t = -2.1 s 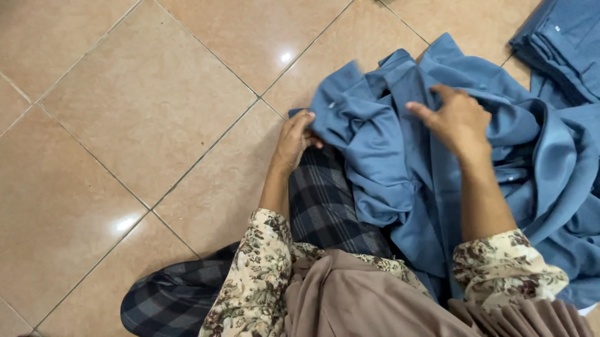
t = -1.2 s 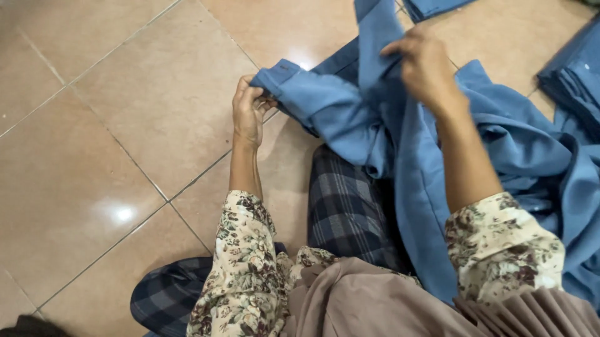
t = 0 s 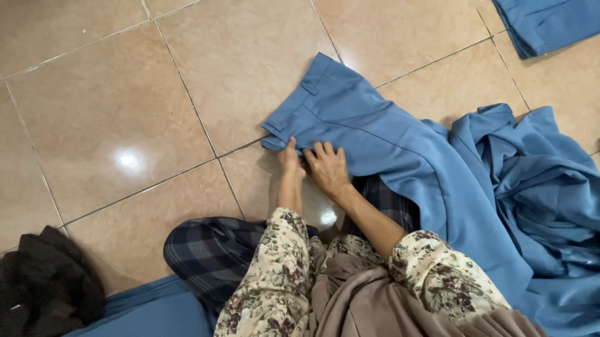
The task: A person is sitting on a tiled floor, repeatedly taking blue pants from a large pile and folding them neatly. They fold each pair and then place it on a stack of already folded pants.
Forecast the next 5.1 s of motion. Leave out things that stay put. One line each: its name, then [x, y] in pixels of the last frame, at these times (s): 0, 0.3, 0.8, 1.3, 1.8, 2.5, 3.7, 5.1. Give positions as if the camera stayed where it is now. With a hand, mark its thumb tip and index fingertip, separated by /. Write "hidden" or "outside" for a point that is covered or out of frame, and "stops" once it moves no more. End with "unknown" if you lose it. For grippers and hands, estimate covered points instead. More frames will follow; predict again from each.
blue pants: [408, 154] [361, 131] [310, 128] [291, 125] [260, 156] [246, 135] [235, 148] [221, 153]
left hand: [293, 132]/[292, 142] [215, 135]/[222, 155] [202, 167]/[218, 177] [218, 141]/[217, 148] [142, 185]/[148, 197] [196, 165]/[209, 159] [199, 171]/[206, 184] [122, 194]/[110, 218]
right hand: [309, 160]/[306, 153] [321, 159]/[316, 155] [310, 150]/[305, 152] [302, 143]/[297, 137] [295, 173]/[285, 173] [277, 195]/[271, 163] [300, 169]/[294, 156] [324, 137]/[325, 112]

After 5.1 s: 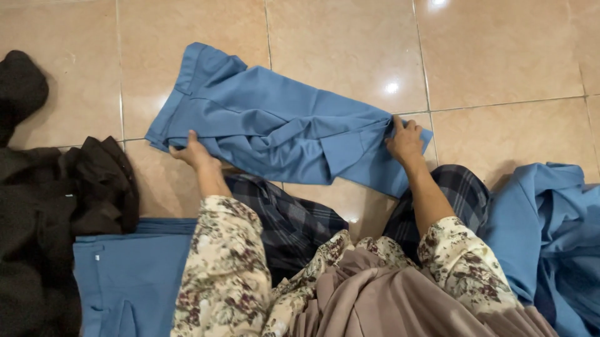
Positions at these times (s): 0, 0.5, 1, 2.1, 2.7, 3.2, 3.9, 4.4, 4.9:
blue pants: [286, 122] [285, 117] [291, 116] [301, 109] [298, 95] [301, 101] [298, 112] [293, 113] [291, 107]
left hand: [189, 129]/[169, 147] [338, 189]/[336, 169] [341, 177]/[344, 171] [256, 91]/[256, 90] [276, 103]/[264, 95] [261, 127]/[263, 124] [296, 148]/[293, 142] [271, 107]/[276, 119] [262, 101]/[261, 107]
right hand: [385, 140]/[394, 116] [384, 107]/[399, 110] [418, 149]/[421, 130] [437, 115]/[444, 118] [431, 84]/[457, 62] [426, 126]/[436, 95] [389, 146]/[391, 133] [407, 101]/[424, 103] [405, 103]/[421, 92]

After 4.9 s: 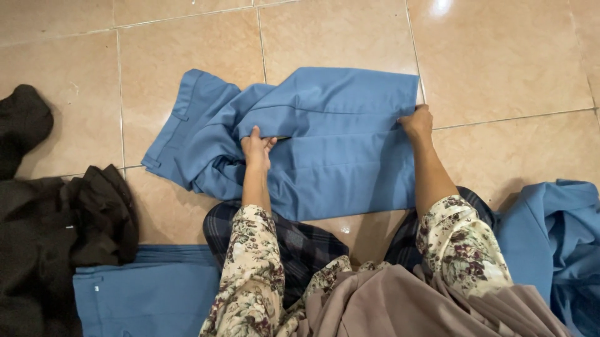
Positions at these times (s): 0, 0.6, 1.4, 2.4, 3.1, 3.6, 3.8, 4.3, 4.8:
blue pants: [286, 129] [284, 134] [277, 170] [291, 161] [293, 158] [292, 156] [291, 159] [331, 149] [331, 146]
left hand: [256, 125]/[256, 131] [232, 146]/[230, 150] [259, 219]/[251, 210] [336, 181]/[333, 164] [330, 150]/[314, 135] [348, 169]/[343, 152] [351, 176]/[345, 156] [374, 180]/[375, 161] [374, 179]/[375, 160]
right hand: [402, 119]/[417, 108] [416, 93]/[424, 64] [410, 177]/[410, 160] [429, 127]/[444, 117] [424, 128]/[445, 117] [426, 131]/[435, 117] [423, 134]/[444, 125] [506, 154]/[534, 134] [414, 142]/[415, 127]

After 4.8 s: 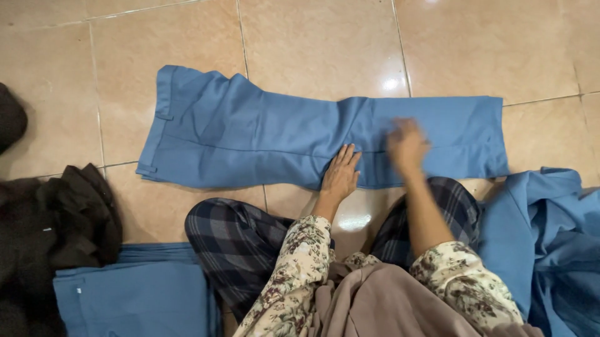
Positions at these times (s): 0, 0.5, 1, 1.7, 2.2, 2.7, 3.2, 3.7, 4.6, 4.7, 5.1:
blue pants: [314, 140] [316, 137] [314, 137] [314, 145] [387, 133] [392, 140] [380, 109] [343, 144] [354, 123] [353, 124] [354, 133]
left hand: [358, 173]/[359, 154] [291, 175]/[293, 170] [247, 159]/[242, 168] [193, 156]/[199, 172] [241, 154]/[239, 156] [245, 155]/[254, 153] [292, 156]/[293, 146] [333, 178]/[336, 176] [290, 167]/[295, 175] [298, 173]/[299, 184] [293, 178]/[290, 186]
right hand: [398, 134]/[398, 119] [371, 140]/[374, 122] [279, 178]/[276, 145] [304, 180]/[296, 154] [390, 163]/[379, 140] [302, 156]/[292, 134] [385, 75]/[366, 68] [216, 200]/[209, 168] [391, 117]/[384, 129] [392, 108]/[387, 121] [363, 154]/[368, 137]

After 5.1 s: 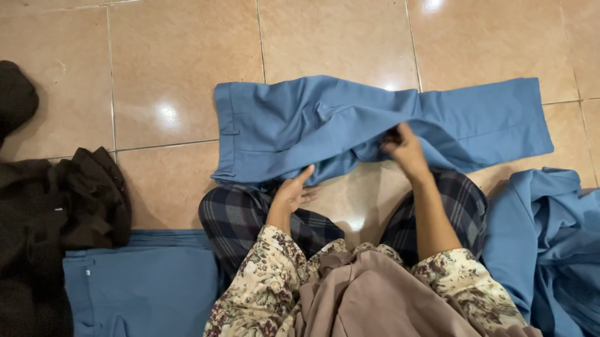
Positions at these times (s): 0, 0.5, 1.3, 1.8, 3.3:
blue pants: [375, 124] [362, 107] [358, 113] [356, 119] [334, 110]
left hand: [313, 165]/[307, 175] [242, 120]/[244, 137] [285, 145]/[290, 155] [319, 151]/[320, 162] [279, 138]/[275, 146]
right hand: [382, 144]/[387, 128] [388, 127]/[395, 97] [421, 124]/[427, 116] [419, 123]/[415, 119] [419, 129]/[443, 115]

